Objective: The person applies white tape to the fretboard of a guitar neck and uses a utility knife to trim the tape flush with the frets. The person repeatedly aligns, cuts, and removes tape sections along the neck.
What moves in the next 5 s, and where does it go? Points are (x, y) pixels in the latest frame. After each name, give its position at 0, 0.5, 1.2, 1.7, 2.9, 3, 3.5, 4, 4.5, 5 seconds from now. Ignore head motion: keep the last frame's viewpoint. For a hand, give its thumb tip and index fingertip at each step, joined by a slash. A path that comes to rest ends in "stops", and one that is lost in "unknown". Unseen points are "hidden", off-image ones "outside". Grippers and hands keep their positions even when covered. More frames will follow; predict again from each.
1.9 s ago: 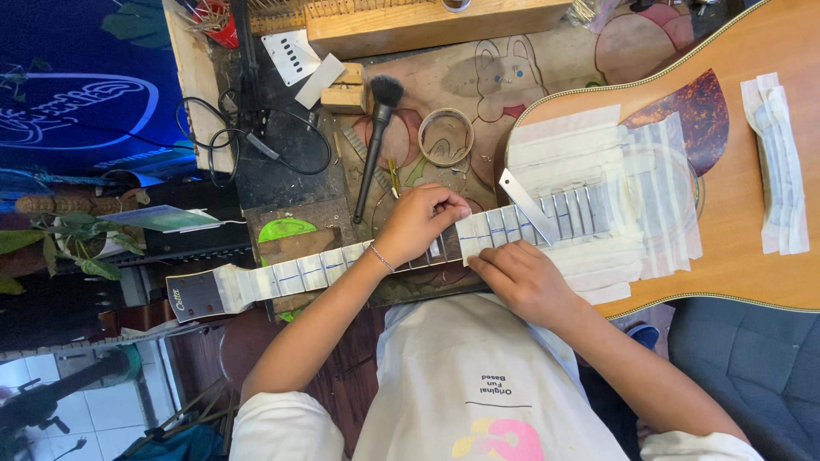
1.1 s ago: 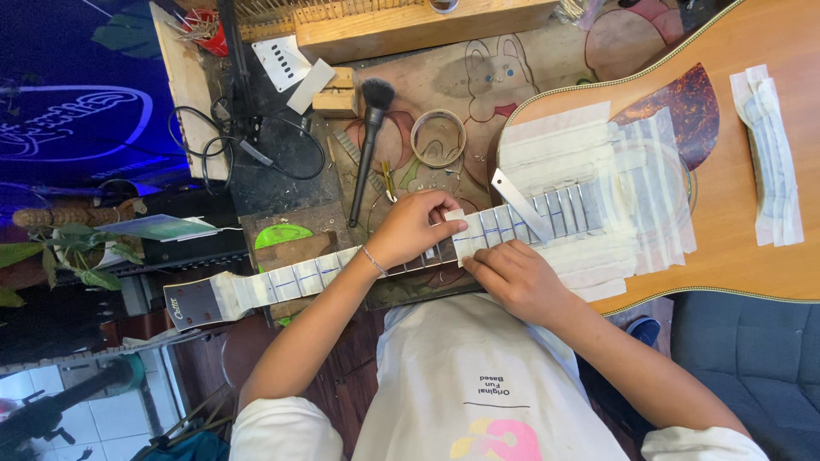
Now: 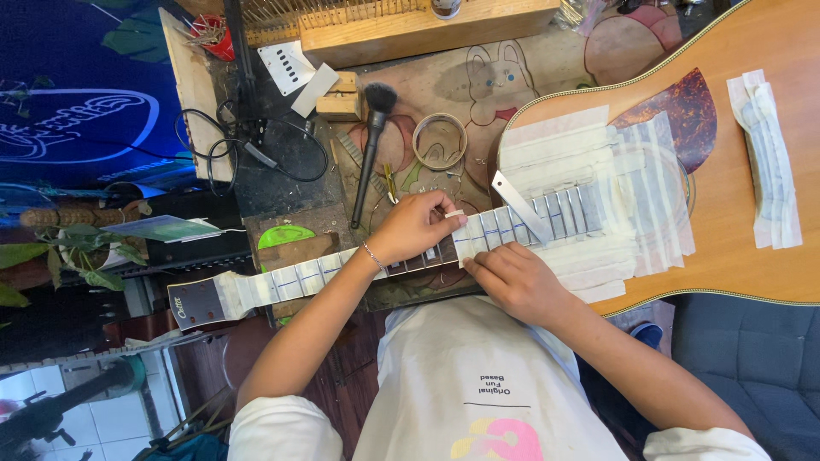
left hand: (458, 221)/(452, 219) (459, 215)/(453, 218) (458, 214)/(453, 217) (459, 225)/(454, 211) (478, 261)/(451, 222) (475, 255)/(449, 222) (455, 227)/(445, 219) (443, 214)/(443, 221) stops
right hand: (472, 273)/(468, 266) (473, 272)/(469, 266) (473, 273)/(468, 267) (471, 278)/(469, 262) (472, 225)/(471, 208) (472, 224)/(470, 206) (465, 223)/(468, 200) (458, 228)/(470, 197) (465, 252)/(466, 190) (465, 261)/(465, 190)

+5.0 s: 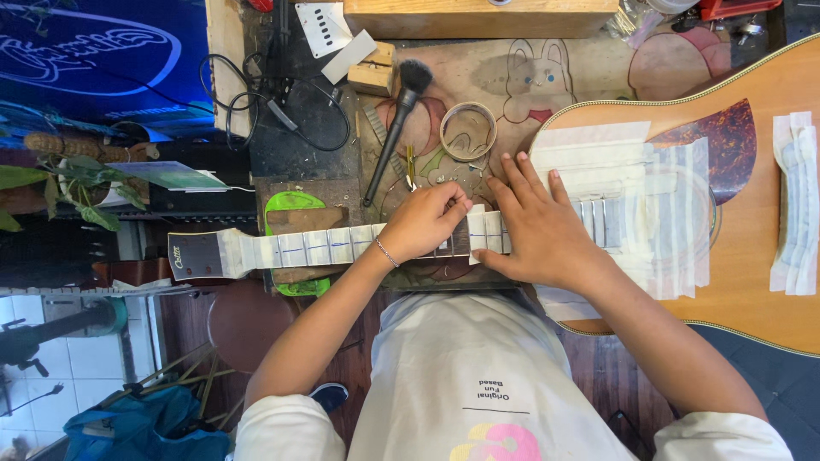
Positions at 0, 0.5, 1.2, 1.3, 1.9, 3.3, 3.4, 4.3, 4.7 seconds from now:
silver utility knife blade: (543, 208) (543, 208) (543, 208) (543, 208) (543, 208) (543, 208) (541, 205) (533, 222) (510, 209)
left hand: (464, 206)/(461, 211) (464, 207)/(462, 212) (465, 206)/(462, 212) (464, 206)/(462, 212) (463, 204)/(460, 213) (481, 212)/(470, 219) (484, 221)/(471, 218) (488, 241)/(468, 211) (475, 190)/(475, 190)

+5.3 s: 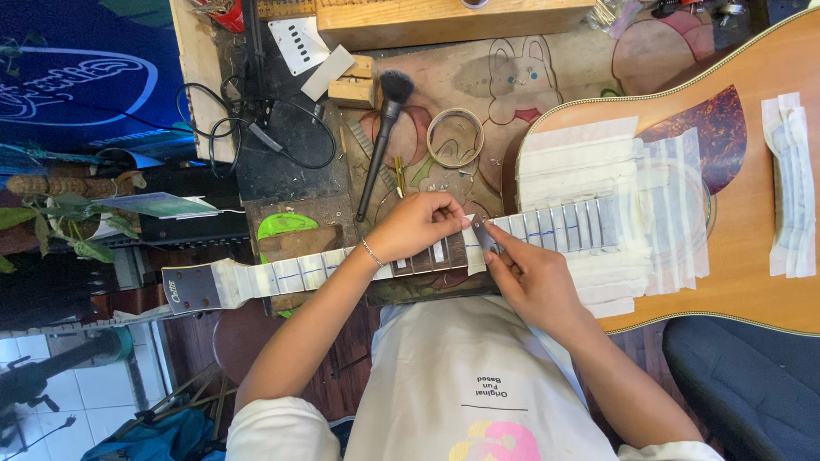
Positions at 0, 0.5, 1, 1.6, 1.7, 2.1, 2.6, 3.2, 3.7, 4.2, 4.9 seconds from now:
silver utility knife blade: (487, 238) (478, 240) (475, 239) (476, 239) (475, 238) (475, 238) (479, 261) (480, 282) (496, 251) (483, 277) (504, 237)
left hand: (464, 226)/(464, 224) (459, 219)/(460, 222) (458, 218)/(459, 222) (458, 218)/(459, 223) (458, 216)/(460, 223) (457, 215)/(459, 224) (457, 216)/(461, 223) (459, 215)/(461, 222) (464, 248)/(468, 245) (460, 260)/(455, 255) (468, 251)/(462, 247)
right hand: (494, 258)/(490, 229) (487, 259)/(482, 232) (486, 258)/(480, 234) (488, 258)/(482, 232) (487, 259)/(481, 233) (485, 257)/(479, 232) (491, 280)/(483, 254) (493, 300)/(481, 272) (510, 271)/(504, 245) (496, 299)/(486, 273) (514, 256)/(510, 228)

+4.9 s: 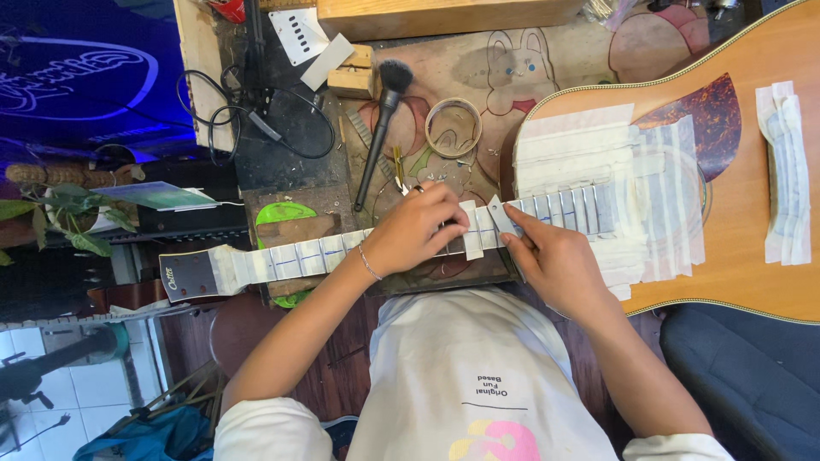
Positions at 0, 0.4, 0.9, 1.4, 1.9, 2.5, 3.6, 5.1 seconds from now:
silver utility knife blade: (502, 220) (503, 224) (497, 242) (475, 223) (480, 218) (467, 213) (467, 219) (476, 261)
left hand: (466, 234)/(460, 230) (443, 155)/(446, 153) (473, 219)/(479, 207) (454, 188)/(471, 193) (476, 215)/(471, 213) (465, 200)/(471, 203) stops
right hand: (512, 239)/(508, 212) (510, 248)/(512, 212) (500, 256)/(497, 227) (481, 254)/(475, 228) (485, 251)/(481, 224) (473, 247)/(467, 219) (472, 256)/(469, 226) (481, 298)/(481, 268)

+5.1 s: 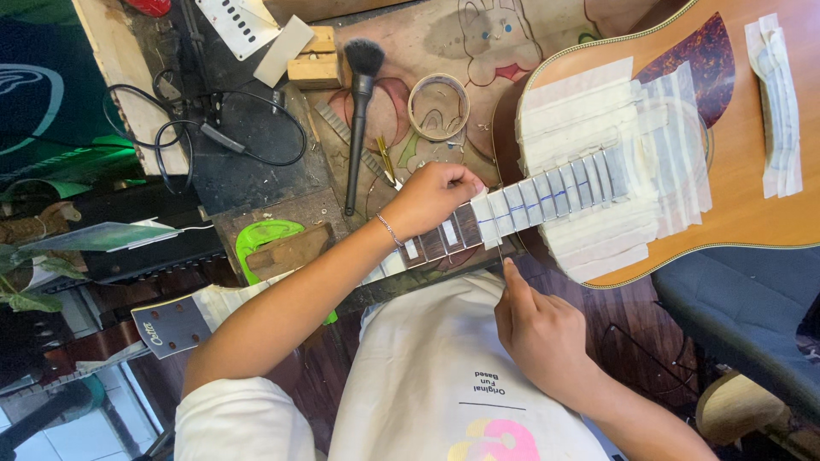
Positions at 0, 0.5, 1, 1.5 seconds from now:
silver utility knife blade: (501, 254) (485, 206) (488, 211) (509, 255)
right hand: (513, 291)/(509, 261) (496, 239)/(487, 214) (498, 247)/(492, 218) (520, 290)/(516, 263)

